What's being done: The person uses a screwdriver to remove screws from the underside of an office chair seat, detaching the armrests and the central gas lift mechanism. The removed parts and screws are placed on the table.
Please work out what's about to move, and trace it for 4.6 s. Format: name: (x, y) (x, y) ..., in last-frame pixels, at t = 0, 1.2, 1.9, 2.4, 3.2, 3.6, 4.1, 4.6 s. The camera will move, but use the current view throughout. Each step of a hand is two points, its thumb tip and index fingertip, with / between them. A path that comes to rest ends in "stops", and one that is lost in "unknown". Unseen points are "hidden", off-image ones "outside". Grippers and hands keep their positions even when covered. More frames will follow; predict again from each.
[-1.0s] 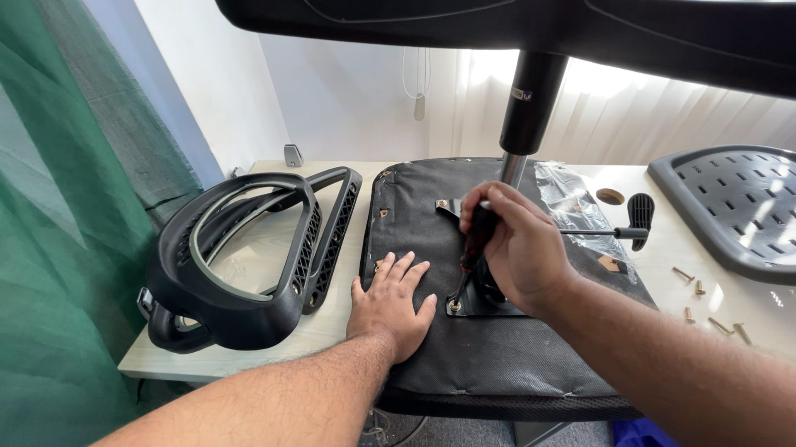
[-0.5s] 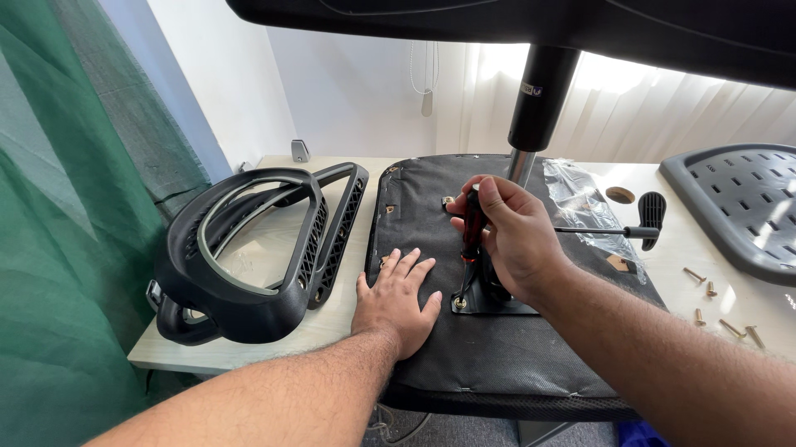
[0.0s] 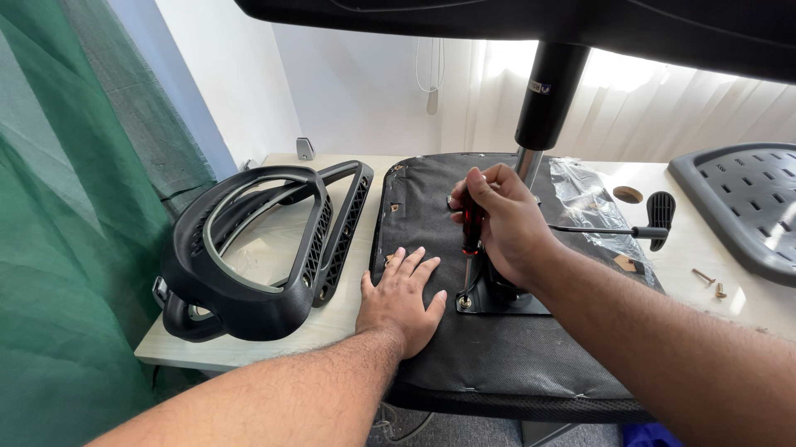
right hand: (474, 168)/(471, 184) (466, 179)/(457, 178) (468, 186)/(457, 174) (468, 193)/(465, 180) (470, 188)/(471, 181) (471, 193)/(482, 188) (480, 196)/(470, 186) (475, 206)/(457, 204)

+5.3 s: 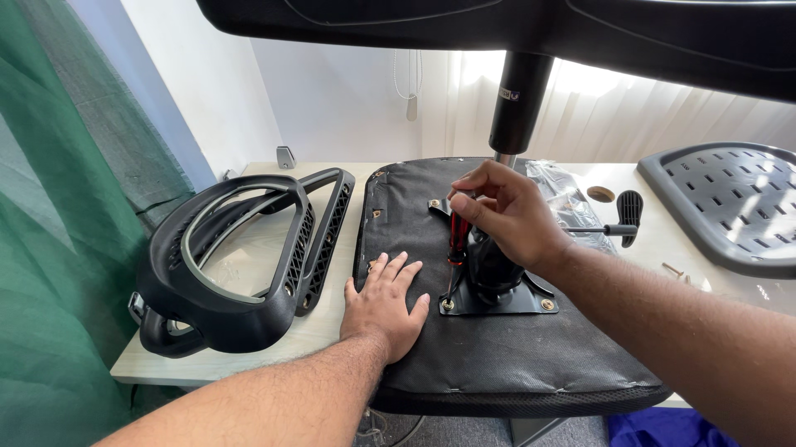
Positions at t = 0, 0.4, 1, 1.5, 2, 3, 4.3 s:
right hand: (455, 201)/(459, 196) (453, 207)/(453, 188) (455, 207)/(448, 188) (459, 195)/(452, 184) (462, 192)/(454, 183) (446, 217)/(452, 188) (454, 197)/(445, 190)

